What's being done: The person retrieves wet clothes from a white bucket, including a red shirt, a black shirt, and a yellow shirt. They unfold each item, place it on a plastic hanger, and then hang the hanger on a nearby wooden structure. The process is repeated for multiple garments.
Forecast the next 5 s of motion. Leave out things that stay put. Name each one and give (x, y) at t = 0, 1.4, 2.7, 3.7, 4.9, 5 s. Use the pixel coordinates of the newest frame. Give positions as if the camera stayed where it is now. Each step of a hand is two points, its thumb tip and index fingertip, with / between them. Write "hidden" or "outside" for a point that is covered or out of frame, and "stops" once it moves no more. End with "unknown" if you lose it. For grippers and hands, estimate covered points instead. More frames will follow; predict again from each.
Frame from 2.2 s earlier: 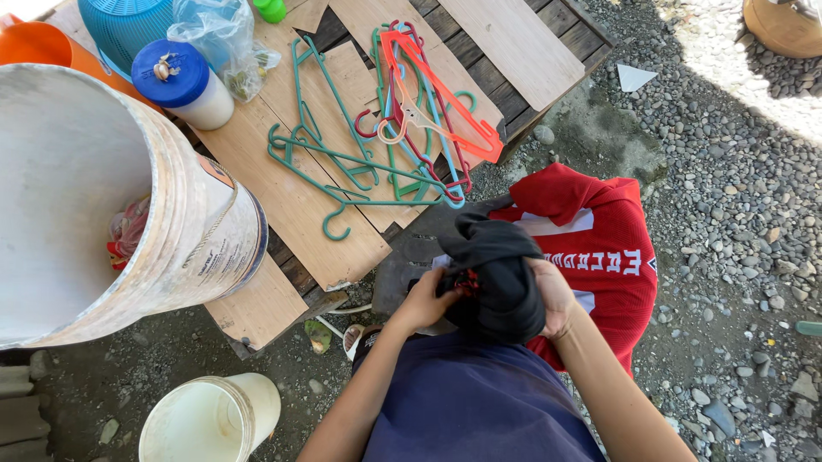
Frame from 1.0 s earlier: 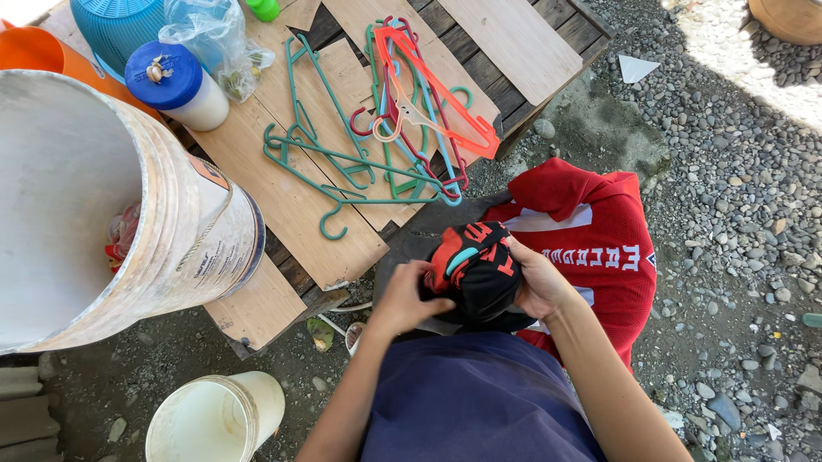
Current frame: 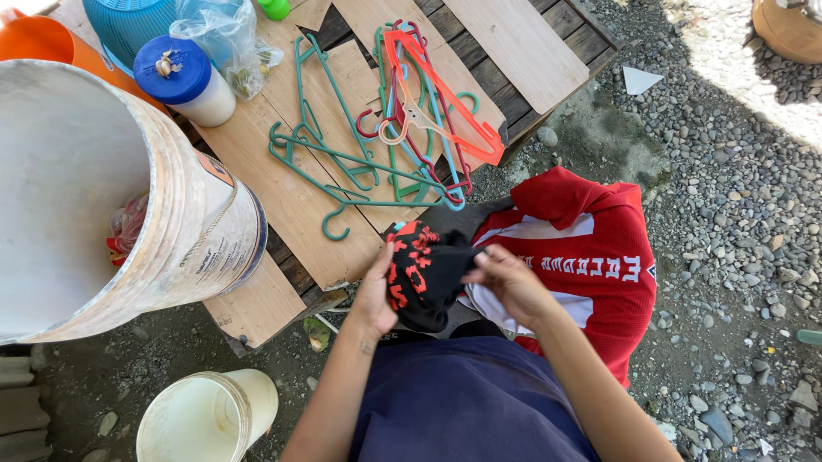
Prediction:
black shirt with red print: (428, 273) (457, 275) (471, 265) (447, 265) (481, 294) (481, 291)
left hand: (392, 248)/(411, 242) (460, 292)/(473, 281) (346, 273)/(332, 266) (445, 255)/(455, 249) (552, 347)/(529, 352) (554, 340)/(533, 342)
right hand: (481, 258)/(476, 261) (470, 274)/(464, 291) (568, 239)/(544, 248) (453, 290)/(450, 272) (446, 270)/(441, 268) (445, 268)/(441, 264)

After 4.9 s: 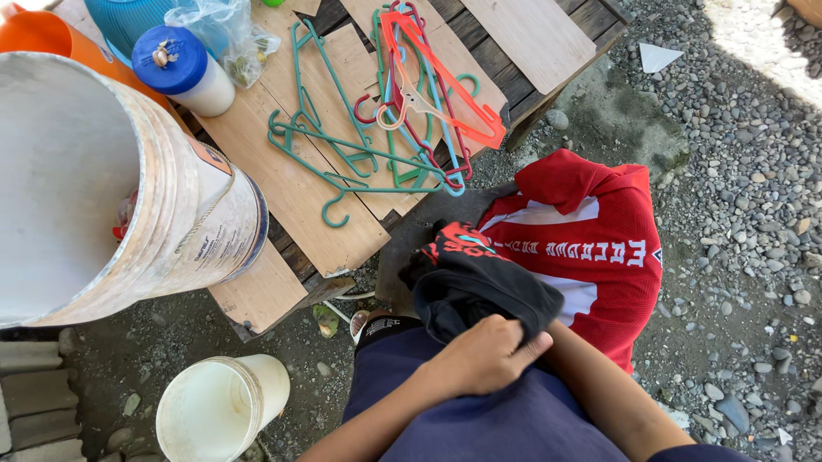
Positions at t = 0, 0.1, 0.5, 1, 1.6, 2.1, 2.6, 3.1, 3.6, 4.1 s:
black shirt with red print: (482, 285) (482, 282) (461, 277) (481, 253) (421, 262) (347, 272) (393, 272) (414, 272) (421, 280) (427, 296)
teal green plastic hanger: (349, 172) (349, 172) (349, 172) (349, 172) (349, 172) (349, 172) (431, 188) (480, 286) (482, 283) (524, 297)
left hand: (549, 341)/(527, 344) (550, 334)/(530, 334) (411, 255)/(398, 275) (421, 264)/(405, 288) (351, 283)/(360, 262) (330, 279)/(307, 290) (371, 222)/(374, 230) (429, 212)/(426, 205) (430, 269)/(434, 259) (451, 296)/(462, 279)
right hand: (448, 259)/(444, 258) (448, 257)/(444, 254) (534, 257)/(528, 256) (571, 213)/(560, 215) (498, 198)/(502, 187) (396, 185)/(365, 148) (465, 239)/(464, 226) (523, 389)/(507, 381) (495, 368)/(489, 348) (469, 316)/(471, 308)

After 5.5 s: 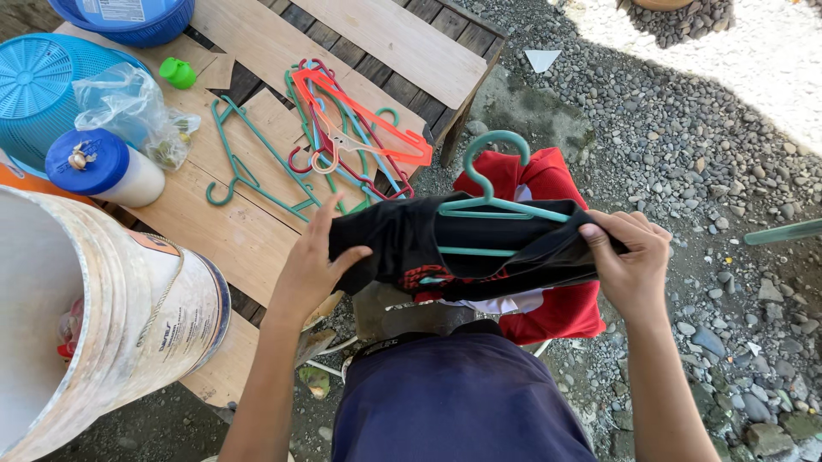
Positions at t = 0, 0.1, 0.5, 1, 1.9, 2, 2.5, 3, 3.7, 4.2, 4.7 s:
black shirt with red print: (469, 250) (470, 248) (474, 261) (473, 261) (485, 235) (482, 236) (493, 232) (506, 246) (474, 225) stops
teal green plastic hanger: (491, 221) (502, 218) (478, 233) (475, 229) (549, 183) (548, 191) (593, 191) hidden hidden hidden hidden
plain red shirt: hidden hidden hidden hidden hidden hidden hidden hidden hidden outside (30, 325)
left hand: (362, 241)/(339, 194) (345, 238)/(343, 204) (363, 237)/(366, 216) (378, 240)/(370, 225) (356, 278)/(366, 272) (353, 278)/(363, 272) (358, 274)/(368, 269) (386, 259)/(394, 254) (86, 347)/(97, 335) outside (114, 279)/(114, 255)
right hand: (581, 225)/(586, 214) (593, 223)/(597, 213) (576, 233)/(579, 218) (576, 241)/(576, 215) (553, 230)/(550, 219) (548, 237)/(547, 225) (602, 239)/(597, 224) (592, 229)/(591, 230) (283, 219)/(283, 182) (1, 308)/outside (47, 321)/outside

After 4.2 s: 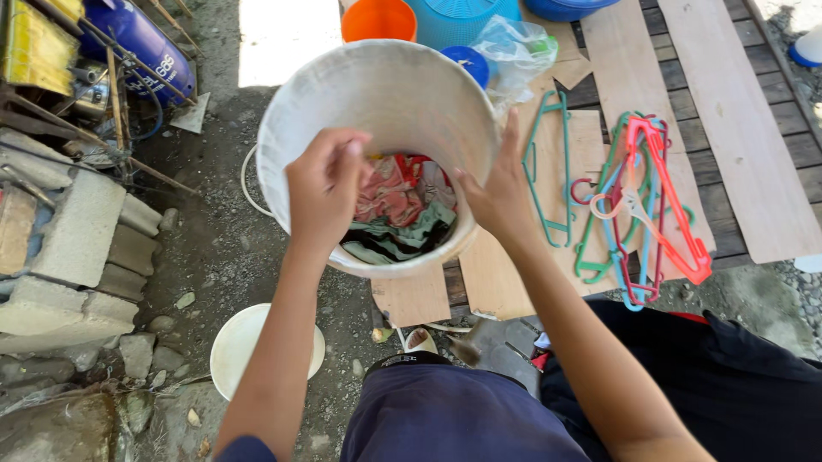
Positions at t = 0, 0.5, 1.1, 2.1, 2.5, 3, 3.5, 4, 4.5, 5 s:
plain red shirt: (411, 173) (430, 181) (441, 186) (366, 93) (599, 268) (694, 363) (709, 407) (708, 406) (717, 394) (671, 385)
left hand: (358, 145)/(370, 141) (425, 166)/(441, 151) (436, 214)/(414, 190) (275, 9)/(346, 6) (524, 170)/(558, 174) (680, 306)/(705, 316) (737, 396)/(737, 390) (731, 411)/(706, 409) (674, 366)/(686, 373) (692, 354)/(701, 360)
right hand: (456, 168)/(513, 110) (485, 211)/(529, 144) (483, 209)/(527, 143) (456, 175)/(449, 127) (692, 280)/(664, 252) (740, 397)/(709, 367) (791, 456)/(770, 409) (754, 428)/(737, 418) (806, 427)/(787, 413) (744, 432)/(762, 400)

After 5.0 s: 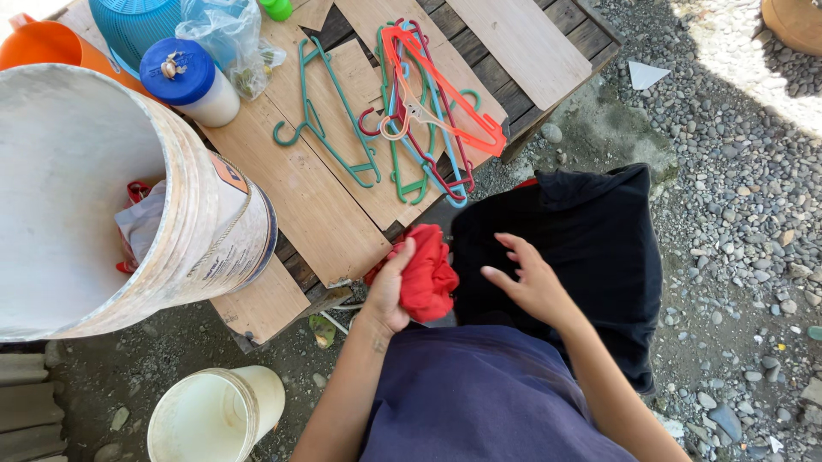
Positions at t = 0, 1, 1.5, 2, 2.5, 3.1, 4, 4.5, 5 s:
plain red shirt: (421, 272) (462, 252) (449, 262) (515, 281) (487, 262) (484, 257) (424, 295) (428, 280) (460, 273)
left hand: (408, 240)/(431, 236) (399, 254)/(415, 244) (412, 245)/(422, 223) (544, 307)/(555, 273) (459, 247)/(455, 208) (436, 306)/(417, 255) (399, 279)/(423, 260) (371, 251)/(381, 246) (433, 260)/(439, 256)
right hand: (488, 275)/(500, 237) (516, 237)/(493, 230) (506, 268)/(503, 251) (477, 254)/(460, 239) (485, 250)/(464, 242) (491, 256)/(486, 241) (457, 279)/(447, 240) (473, 259)/(470, 268) (467, 283)/(461, 250)

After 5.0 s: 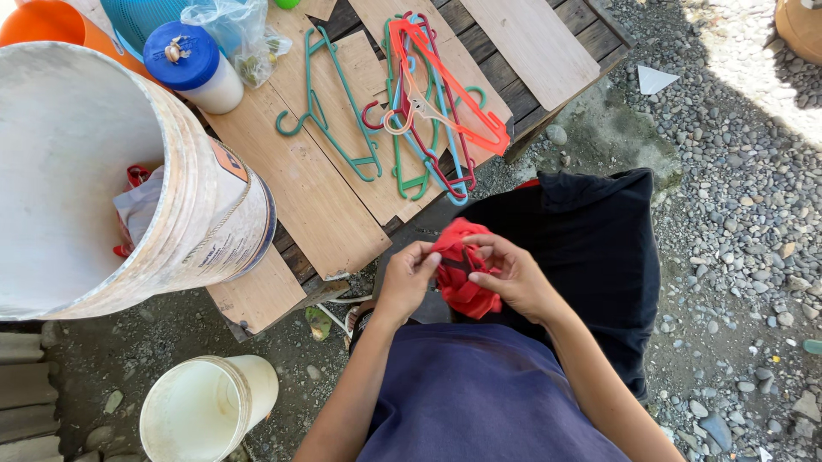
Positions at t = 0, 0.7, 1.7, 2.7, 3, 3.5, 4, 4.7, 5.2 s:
plain red shirt: (465, 267) (453, 267) (510, 280) (454, 257) (444, 249) (379, 280) (353, 271) (302, 290) (306, 322)
orange hanger with peach hook: (439, 92) (439, 92) (439, 92) (439, 92) (439, 92) (429, 84) (428, 110) (408, 270) (342, 336)
left hand: (438, 254)/(444, 250) (457, 258)/(456, 246) (496, 275)/(501, 271) (401, 240)/(386, 230) (405, 256)/(397, 246) (375, 255)/(375, 268) (329, 252)/(339, 251) (301, 286)/(290, 259) (323, 341)/(320, 305)
right hand: (471, 278)/(466, 244) (503, 274)/(489, 267) (491, 236)/(511, 233) (526, 215)/(513, 204) (523, 202)/(519, 184) (488, 147)/(486, 126) (455, 154)/(463, 125) (506, 293)/(497, 288) (417, 355)/(411, 342)

